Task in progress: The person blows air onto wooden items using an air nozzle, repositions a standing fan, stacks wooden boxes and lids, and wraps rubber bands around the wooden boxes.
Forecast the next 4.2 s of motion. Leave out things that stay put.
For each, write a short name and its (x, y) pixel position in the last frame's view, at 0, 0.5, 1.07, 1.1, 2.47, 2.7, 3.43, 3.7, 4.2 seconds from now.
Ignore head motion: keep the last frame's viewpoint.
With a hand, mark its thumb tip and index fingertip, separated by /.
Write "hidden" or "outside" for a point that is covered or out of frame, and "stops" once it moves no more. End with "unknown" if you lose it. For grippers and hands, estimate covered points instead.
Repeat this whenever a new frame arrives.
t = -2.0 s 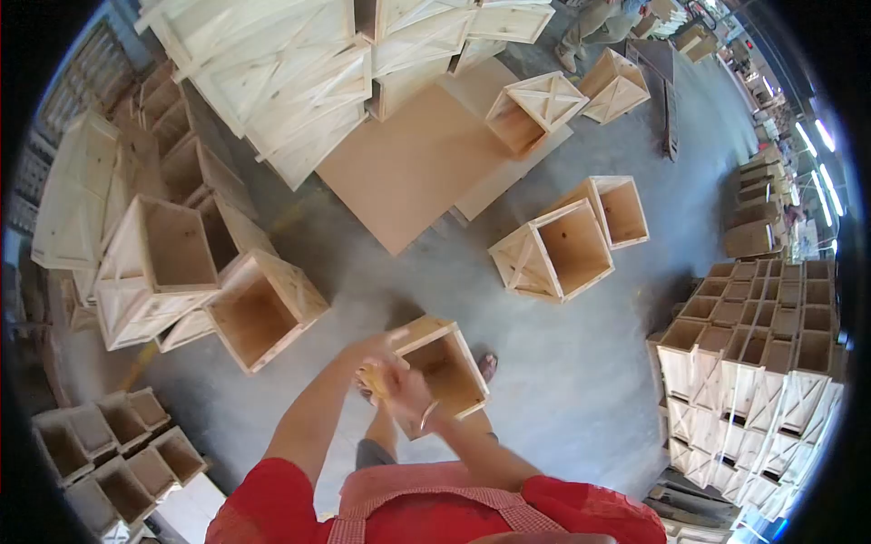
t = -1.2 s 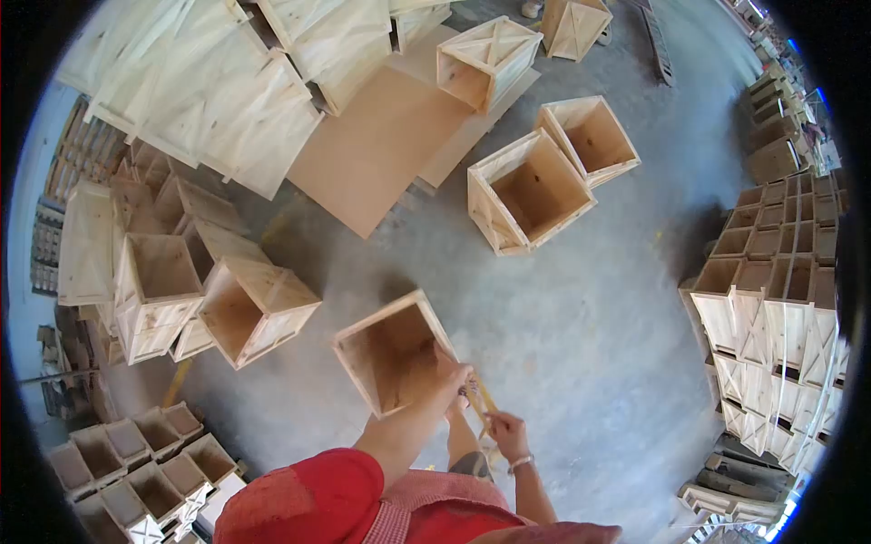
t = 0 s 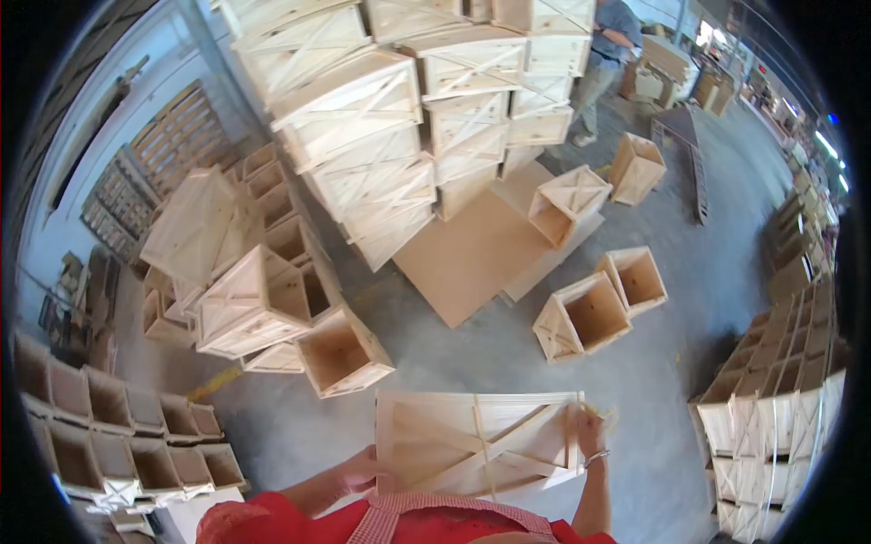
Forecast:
bunch of yellow rubber bands: (593, 419) (661, 369) (482, 431) (523, 424) (456, 365) (393, 344) (408, 386) (431, 440) (402, 460)
wooden box with cross braces: (479, 443) (370, 422) (415, 428) (417, 428) (541, 366) stops
wooden box with cross braces: (343, 354) (343, 354) (343, 354) (343, 354) (336, 351) (357, 377) (387, 417) stops
left hand: (396, 470)/(408, 454) (280, 445)/(286, 426) (336, 455)/(341, 444) (336, 457)/(342, 446) (342, 369)/(354, 376) (372, 395)/(370, 400) (380, 399)/(379, 397) (380, 400)/(379, 399) (379, 424)/(388, 421)
right hand: (581, 414)/(577, 426) (648, 387)/(655, 380) (507, 413)/(501, 415) (536, 401)/(528, 408) (449, 373)/(446, 375) (381, 355)/(387, 355) (402, 385)/(405, 388) (414, 438)/(416, 438) (415, 448)/(421, 443)

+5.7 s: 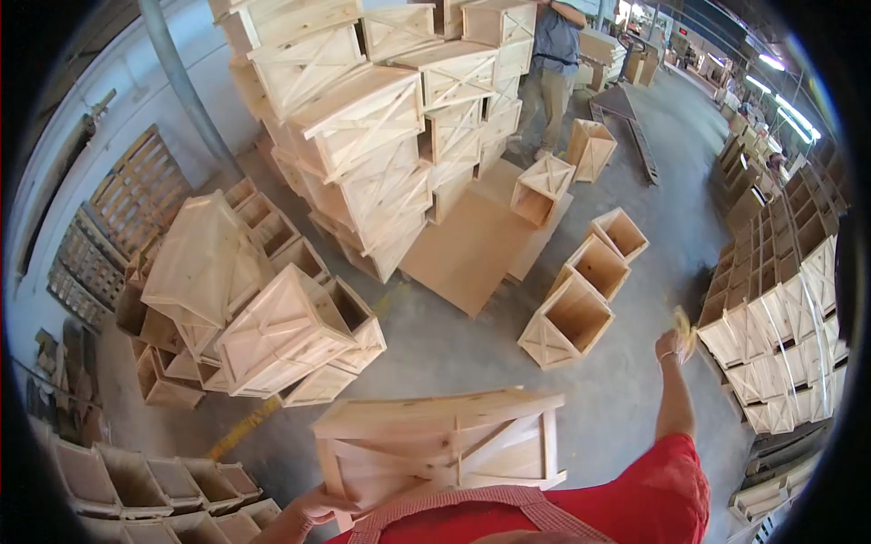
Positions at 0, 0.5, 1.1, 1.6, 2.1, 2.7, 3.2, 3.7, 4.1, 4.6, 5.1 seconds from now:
bunch of yellow rubber bands: (682, 330) (478, 448) (693, 382) (548, 458) (489, 411) (416, 473) (399, 400) (449, 421) (462, 424) (450, 416) (442, 462)
wooden box with cross braces: (438, 449) (430, 454) (451, 449) (487, 379) (531, 377) stops
wooden box with cross braces: (282, 330) (282, 330) (282, 330) (282, 330) (282, 330) (272, 333) (323, 437) (417, 458) (431, 460) (428, 460) (439, 473)
left hand: (362, 510)/(368, 489) (387, 504)/(389, 491) (389, 489)/(391, 482) (531, 362)/(526, 365) (354, 373)/(348, 374) (291, 310)/(273, 296) (274, 465)/(265, 444) (399, 480)/(390, 470) (413, 443)/(405, 435) (410, 441)/(408, 442) (410, 445)/(408, 444)
right hand: (657, 342)/(657, 344) (460, 460)/(461, 459) (651, 379)/(653, 370) (558, 455)/(556, 446) (502, 424)/(494, 425) (420, 468)/(412, 466) (385, 423)/(389, 410) (440, 430)/(442, 430) (448, 434)/(452, 433) (442, 430)/(444, 430) (435, 466)/(432, 465)

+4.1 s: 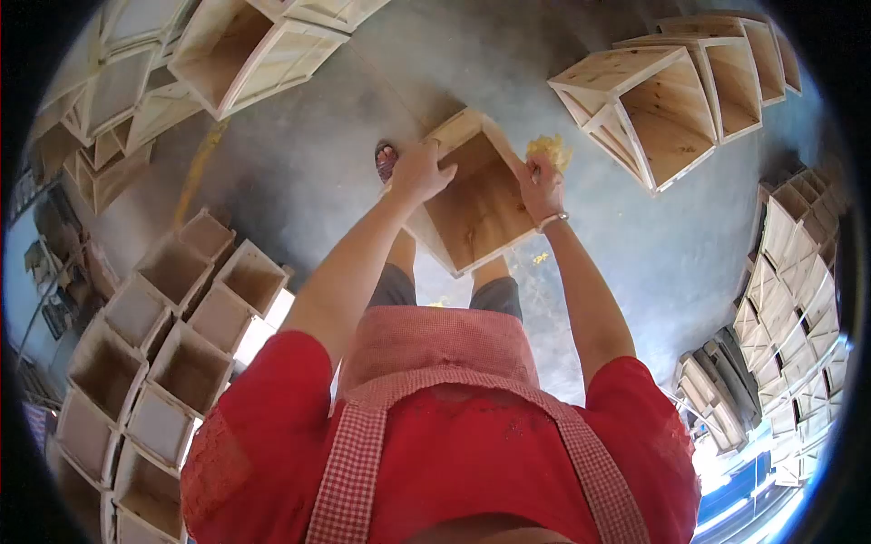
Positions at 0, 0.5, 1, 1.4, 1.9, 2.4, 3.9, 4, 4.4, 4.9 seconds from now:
bunch of yellow rubber bands: (548, 154) (526, 129) (503, 227) (515, 286) (545, 279) (522, 314) (675, 386) (652, 342) (528, 363) (650, 326)
wooden box with cross braces: (470, 193) (464, 192) (469, 203) (440, 187) (452, 204) (435, 181) (314, 273) (346, 269) (403, 271) (447, 254)
left hand: (448, 168)/(434, 149) (440, 158)/(436, 159) (437, 163)/(433, 157) (410, 170)/(407, 164) (415, 226)/(411, 212) (490, 175)/(485, 166) (190, 418)/(194, 390) (231, 410)/(229, 364) (309, 433)/(303, 386) (334, 395)/(337, 374)
right hand: (518, 164)/(524, 162) (507, 152)/(510, 151) (491, 234)/(484, 228) (490, 289)/(483, 280) (563, 280)/(568, 269) (534, 330)/(525, 321) (664, 363)/(671, 355) (630, 351)/(645, 336) (481, 382)/(483, 369) (639, 322)/(641, 314)

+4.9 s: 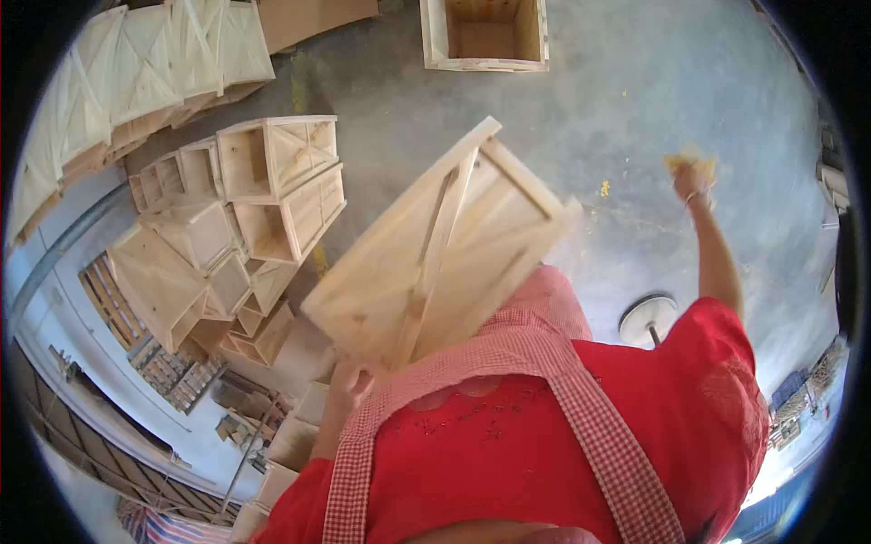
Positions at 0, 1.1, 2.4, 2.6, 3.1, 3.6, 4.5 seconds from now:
bunch of yellow rubber bands: (691, 167) (383, 318) (353, 231) (387, 281) (390, 304) (454, 290) (318, 398)
wooden box with cross braces: (435, 252) (513, 121) stops
wooden box with cross braces: (288, 220) (277, 224) (393, 260) (413, 250) (387, 267) (390, 285) (301, 402)
left hand: (371, 363)/(370, 351) (278, 248)/(298, 239) (376, 260)/(377, 259) (382, 261)/(382, 255) (361, 278)/(377, 266) (387, 320)/(382, 312) (288, 452)/(277, 441)
right hand: (676, 173)/(674, 164) (391, 322)/(381, 315) (354, 239)/(358, 236) (390, 277)/(391, 271) (397, 306)/(397, 292) (460, 281)/(452, 276) (293, 401)/(309, 385)

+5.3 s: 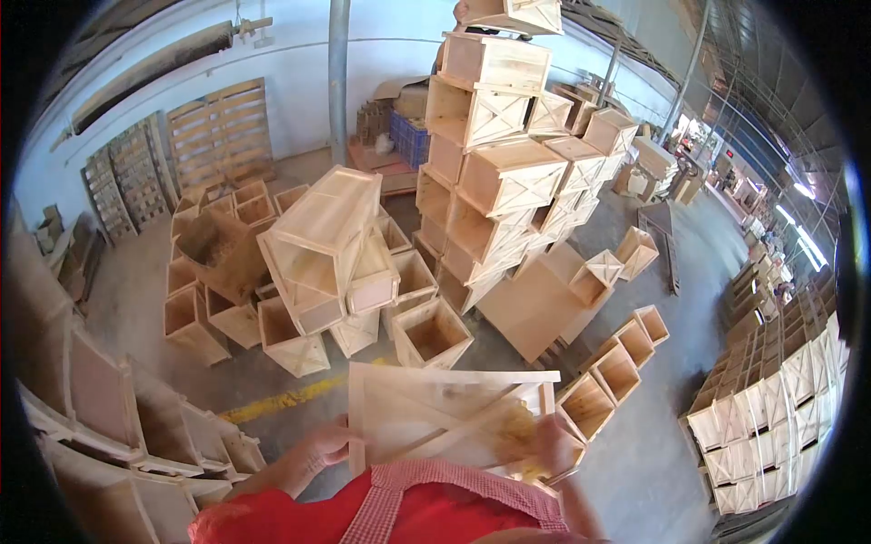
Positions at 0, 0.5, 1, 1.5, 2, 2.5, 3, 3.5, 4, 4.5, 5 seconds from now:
bunch of yellow rubber bands: (524, 435) (623, 488) outside (542, 498) (484, 416) (472, 257) (524, 364) (629, 319) (455, 434) (558, 357) (489, 439)
wooden box with cross braces: (452, 422) (468, 417) (598, 384) (612, 388) (605, 392) stops
wooden box with plain framed sides: (321, 238) (321, 238) (321, 238) (321, 238) (325, 230) (337, 267) (418, 415) (446, 449) (399, 461) (382, 482) (401, 446)
left hand: (374, 436)/(380, 416) (375, 446)/(381, 440) (591, 383)/(585, 376) (609, 395)/(608, 395) (318, 246)/(318, 254) (302, 306)/(305, 304) (370, 460)/(367, 441) (393, 511)/(392, 489) (371, 510)/(364, 497) outside/(312, 538) (422, 455)/(416, 449)
right hand: (525, 436)/(531, 435) (612, 487)/(616, 489) outside/(583, 539) (583, 516)/(581, 510) (494, 429)/(486, 424) (470, 256)/(470, 254) (509, 337)/(507, 343) (612, 325)/(613, 326) (432, 459)/(437, 460) (546, 364)/(550, 363) (480, 444)/(482, 436)

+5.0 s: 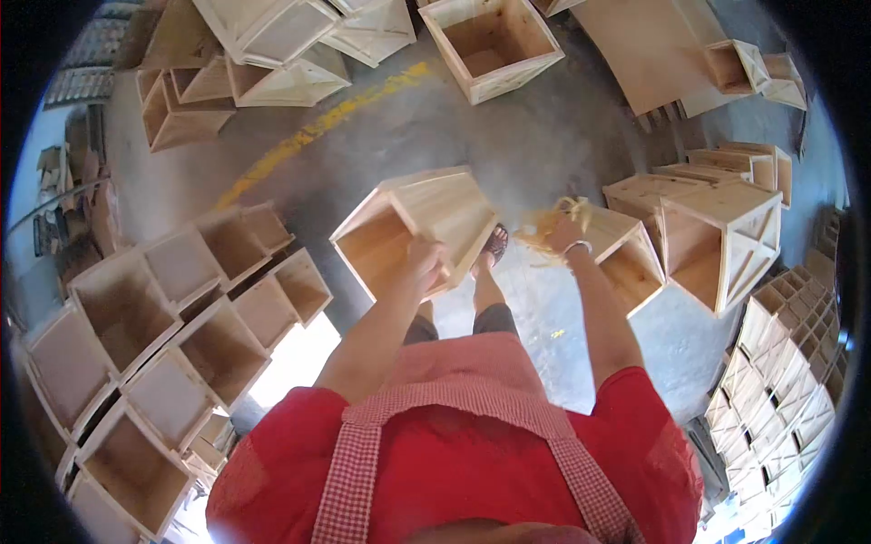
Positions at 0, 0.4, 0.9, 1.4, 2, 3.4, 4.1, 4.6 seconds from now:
bunch of yellow rubber bands: (555, 227) (504, 169) (509, 172) (495, 257) (489, 314) (541, 273) (510, 176) (488, 206)
wooden box with plain framed sides: (412, 234) (459, 214) (470, 217) (475, 234) (471, 232) (622, 160) stops
wooden box with cross braces: (491, 46) (491, 46) (491, 46) (491, 46) (491, 46) (487, 37) (454, 209) (459, 208)
left hand: (445, 248)/(439, 234) (513, 214)/(512, 201) (447, 188)/(443, 188) (452, 205)/(447, 196) (444, 206)/(441, 197) (482, 70)/(480, 76) (448, 261)/(448, 262) (438, 185)/(434, 184)
right hand: (540, 233)/(547, 217) (503, 192)/(495, 182) (498, 187)/(499, 185) (484, 251)/(484, 248) (471, 318)/(473, 322) (542, 291)/(538, 291) (500, 179)/(504, 180) (470, 224)/(472, 220)

